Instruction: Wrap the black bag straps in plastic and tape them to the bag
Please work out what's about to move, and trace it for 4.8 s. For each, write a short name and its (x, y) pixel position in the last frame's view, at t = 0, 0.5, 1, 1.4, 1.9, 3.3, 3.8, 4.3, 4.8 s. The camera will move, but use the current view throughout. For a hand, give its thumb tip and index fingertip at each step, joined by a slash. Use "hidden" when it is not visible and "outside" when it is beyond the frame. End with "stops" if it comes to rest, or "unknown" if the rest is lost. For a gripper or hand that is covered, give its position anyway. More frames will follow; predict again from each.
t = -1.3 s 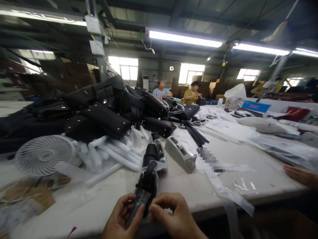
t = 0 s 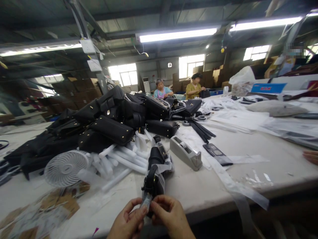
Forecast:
black handbag: (156, 171) (153, 171) (151, 172) (149, 173) (147, 173) (152, 173) (151, 170) (155, 168) (155, 168)
coiled plastic-wrapped strap: (162, 151) (162, 151) (162, 151) (162, 151) (162, 151) (162, 151) (162, 151) (161, 131) (152, 128)
left hand: (146, 203)/(145, 202) (145, 206)/(145, 215) (143, 206)/(142, 218) (140, 205)/(141, 216) (141, 205)/(141, 214) (148, 186)/(137, 169) (177, 167)/(178, 175) (147, 136)/(149, 134) (132, 139)/(135, 134)
right hand: (150, 202)/(150, 207) (144, 201)/(153, 205) (146, 205)/(151, 210) (148, 209)/(154, 212) (132, 205)/(131, 204) (173, 151)/(165, 150) (173, 163)/(166, 156) (173, 138)/(169, 131) unknown

